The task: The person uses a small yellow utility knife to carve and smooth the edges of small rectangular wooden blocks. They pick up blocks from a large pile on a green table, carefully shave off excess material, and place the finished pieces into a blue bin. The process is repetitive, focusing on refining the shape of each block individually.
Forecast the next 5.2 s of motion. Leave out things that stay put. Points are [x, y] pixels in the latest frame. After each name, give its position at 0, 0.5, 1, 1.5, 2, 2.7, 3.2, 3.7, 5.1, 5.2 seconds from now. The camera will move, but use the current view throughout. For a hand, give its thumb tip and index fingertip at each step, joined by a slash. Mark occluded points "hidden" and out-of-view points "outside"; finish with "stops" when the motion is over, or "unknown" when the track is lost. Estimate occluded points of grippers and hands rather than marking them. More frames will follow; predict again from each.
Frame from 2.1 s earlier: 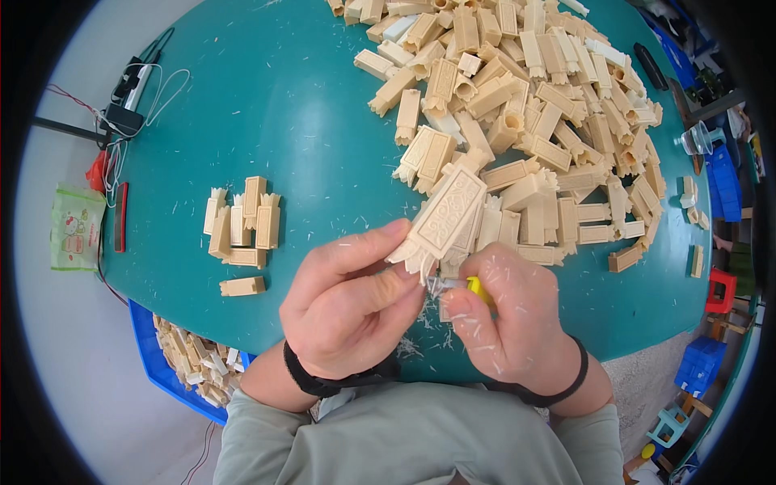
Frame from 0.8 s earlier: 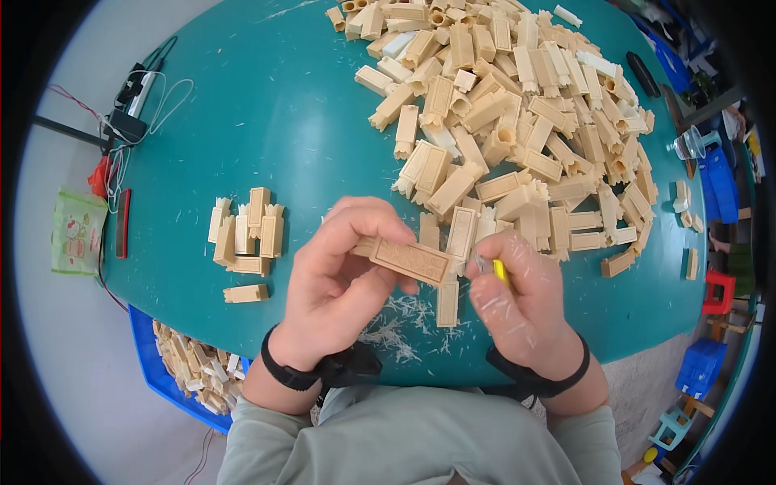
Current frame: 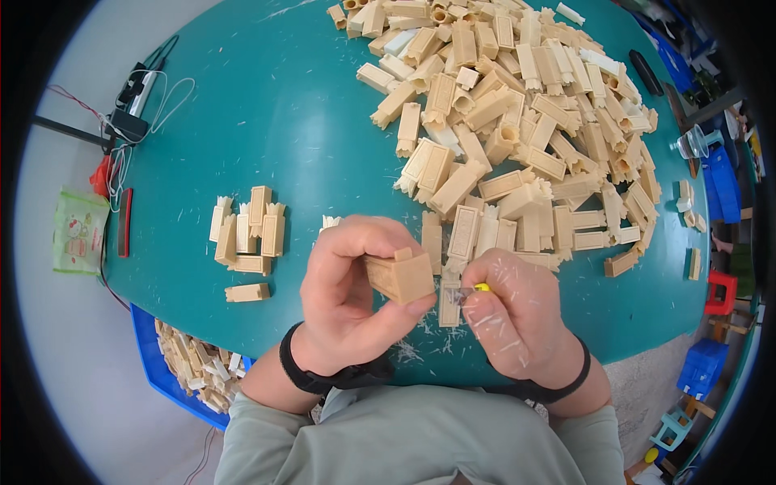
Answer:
yellow utility knife: [478, 289] [484, 289] [479, 291] [476, 294] [492, 267] [485, 287] [479, 290] [489, 274] [489, 300] [488, 299]
brown carved block: [400, 276] [409, 290] [407, 277] [404, 283] [417, 293] [407, 276] [402, 283] [443, 329] [418, 295] [419, 295]
left hand: [432, 308]/[391, 248] [438, 326]/[410, 252] [434, 305]/[404, 250] [435, 312]/[403, 260] [442, 327]/[427, 277] [431, 295]/[409, 252] [431, 302]/[388, 256] [450, 340]/[436, 301] [441, 328]/[424, 276] [442, 327]/[425, 276]
right hand: [452, 307]/[469, 294] [449, 308]/[475, 291] [444, 309]/[473, 294] [440, 313]/[472, 293] [466, 278]/[488, 271] [451, 304]/[479, 291] [442, 308]/[475, 295] [454, 289]/[485, 279] [452, 324]/[492, 297] [452, 322]/[491, 297]

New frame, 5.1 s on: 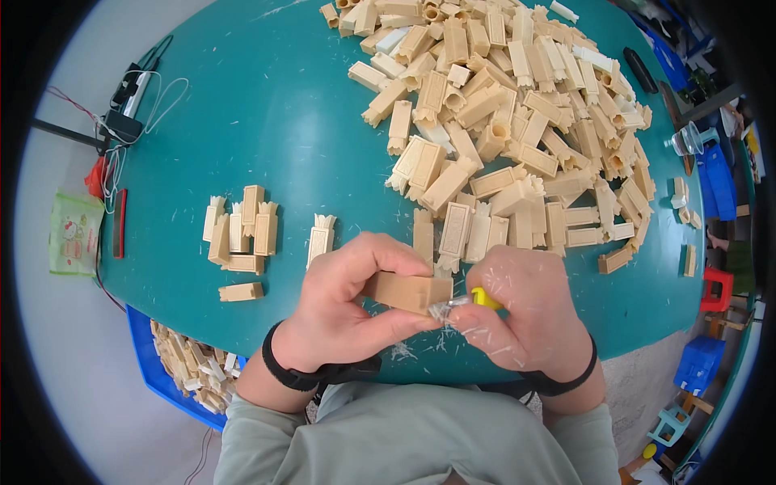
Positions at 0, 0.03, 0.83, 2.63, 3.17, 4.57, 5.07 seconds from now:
yellow utility knife: [480, 297] [479, 296] [489, 267] [484, 264] [507, 250] [512, 265] [508, 270]
brown carved block: [409, 292] [409, 292] [423, 314] [411, 290] [429, 263] [439, 263] [428, 254]
left hand: [432, 325]/[414, 273] [433, 324]/[415, 274] [438, 342]/[432, 298] [435, 330]/[392, 282] [380, 279]/[395, 236] [436, 294]/[438, 219] [420, 289]/[375, 222]
right hand: [443, 321]/[483, 294] [443, 319]/[482, 294] [458, 279]/[488, 271] [456, 270]/[442, 261] [474, 252]/[467, 260] [454, 277]/[461, 251] [443, 290]/[462, 238]

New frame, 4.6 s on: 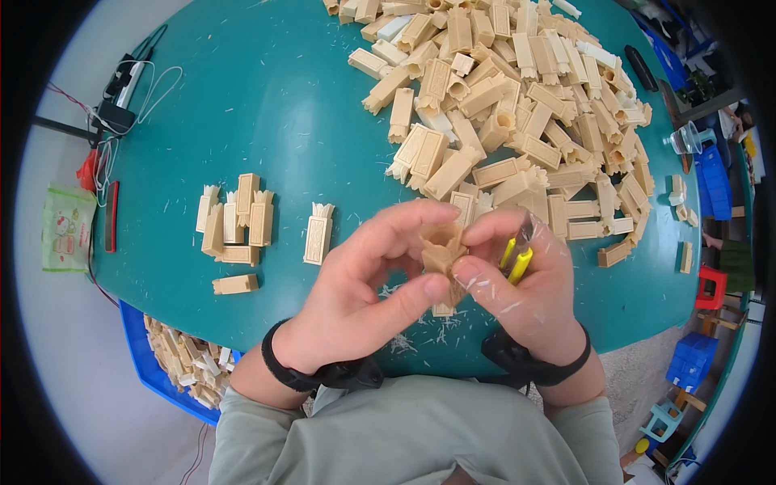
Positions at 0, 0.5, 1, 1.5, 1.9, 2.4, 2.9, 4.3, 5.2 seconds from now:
yellow utility knife: [518, 257] [514, 262] [531, 269] [478, 289] [471, 289] [510, 255] [502, 224] [496, 266] [491, 269]
brown carved block: [444, 255] [430, 245] [447, 242] [443, 226] [441, 226] [434, 256] [304, 210] [303, 218] [303, 218]
cream carved block: [461, 207] [461, 207] [461, 207] [461, 207] [461, 207] [461, 207] [461, 207] [407, 251] [415, 281]
left hand: [441, 287]/[443, 208] [425, 281]/[380, 211] [416, 287]/[409, 246] [417, 285]/[409, 267] [415, 285]/[411, 271] [414, 275]/[405, 251] [317, 204]/[304, 188] [433, 285]/[418, 223] [440, 303]/[418, 252]
right hand: [459, 269]/[466, 242] [447, 282]/[466, 229] [464, 270]/[490, 221] [442, 305]/[465, 280] [432, 305]/[460, 283] [483, 262]/[488, 258] [499, 234]/[494, 241] [466, 281]/[478, 265] [447, 290]/[485, 269]

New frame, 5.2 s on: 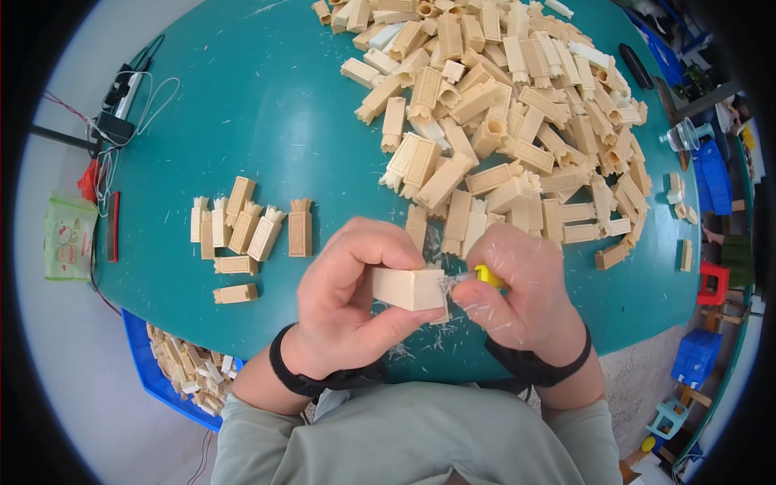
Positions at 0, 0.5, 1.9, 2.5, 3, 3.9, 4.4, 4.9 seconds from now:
yellow utility knife: [485, 275] [490, 244] [475, 282] [479, 280] [485, 290] [498, 269] [505, 270] [509, 275]
cream carved block: [407, 289] [413, 247] [390, 275] [403, 287] [409, 290] [375, 234] [434, 278] [395, 254]
left hand: [433, 310]/[411, 260] [433, 298]/[426, 218] [421, 292]/[381, 253] [431, 310]/[408, 272] [437, 320]/[422, 269] [400, 262]/[362, 204] [435, 301]/[427, 218] [420, 271]/[385, 225]
right hand: [441, 297]/[479, 276] [467, 262]/[481, 256] [434, 301]/[465, 280] [440, 297]/[471, 277] [449, 311]/[475, 285] [445, 291]/[471, 270] [453, 278]/[473, 266] [454, 302]/[482, 269]

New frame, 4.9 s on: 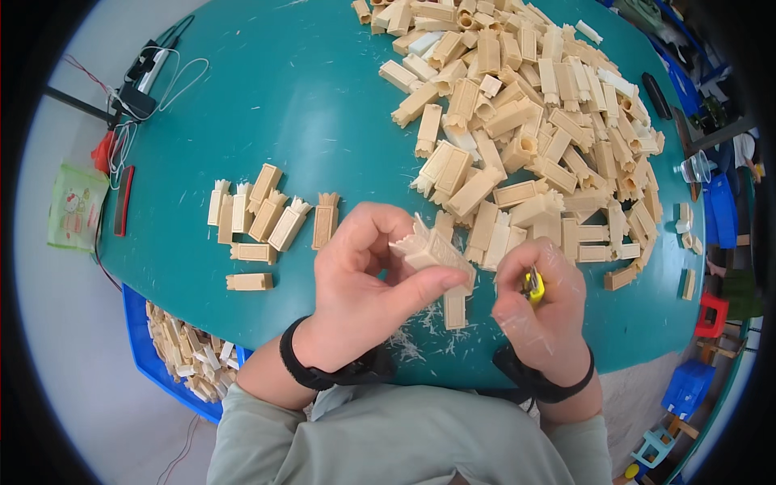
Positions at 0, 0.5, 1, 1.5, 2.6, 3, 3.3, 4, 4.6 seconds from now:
yellow utility knife: [533, 285] [501, 286] [496, 288] [499, 288] [526, 236] [519, 283] [517, 287] [495, 297] [489, 295]
cream carved block: [434, 256] [479, 220] [474, 222] [474, 226] [376, 233] [341, 235] stops
tan carved block: [443, 226] hidden hidden hidden [420, 232] [461, 276] [461, 267] [472, 243] [468, 237]
left hand: [451, 275]/[422, 227] [446, 282]/[448, 258] [442, 287]/[444, 268] [437, 290]/[443, 269] [423, 247]/[416, 211] [445, 292]/[445, 219] [446, 297]/[435, 231] [439, 293]/[436, 277] [435, 292]/[431, 280]
right hand: [481, 307]/[508, 278] [469, 301]/[488, 286] [459, 304]/[485, 290] [457, 302]/[489, 286] [518, 251]/[518, 254] [472, 299]/[489, 269] [456, 308]/[482, 264] [461, 312]/[483, 293] [452, 307]/[480, 294]

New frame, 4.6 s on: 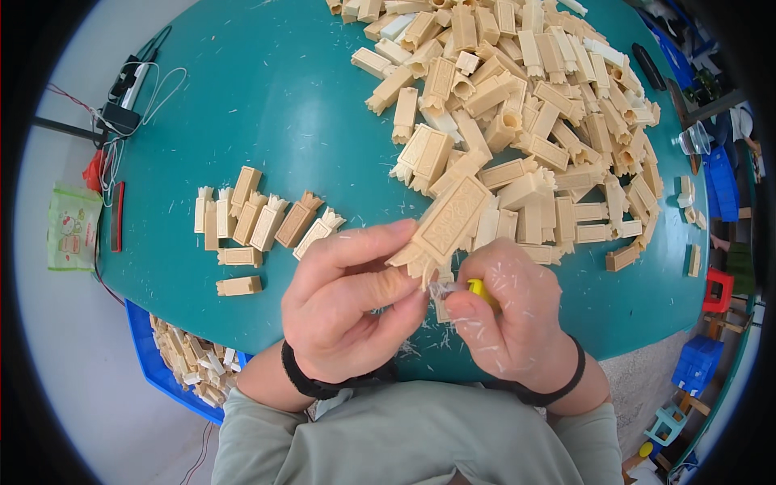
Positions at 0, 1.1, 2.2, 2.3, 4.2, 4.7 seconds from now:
yellow utility knife: [475, 287] [536, 262] [491, 275] [492, 271] [511, 250] [497, 286]
tan carved block: [446, 226] [459, 224] [410, 277] [420, 293] [430, 323] [412, 292]
left hand: [417, 287]/[408, 276] [422, 250]/[412, 208] [431, 295]/[403, 255] [437, 302]/[410, 264] [446, 343]/[444, 299] [431, 320]/[423, 266]
right hand: [435, 302]/[465, 286] [475, 261]/[491, 216] [450, 288]/[475, 272] [451, 285]/[476, 269] [470, 269]/[495, 253] [460, 307]/[486, 284]

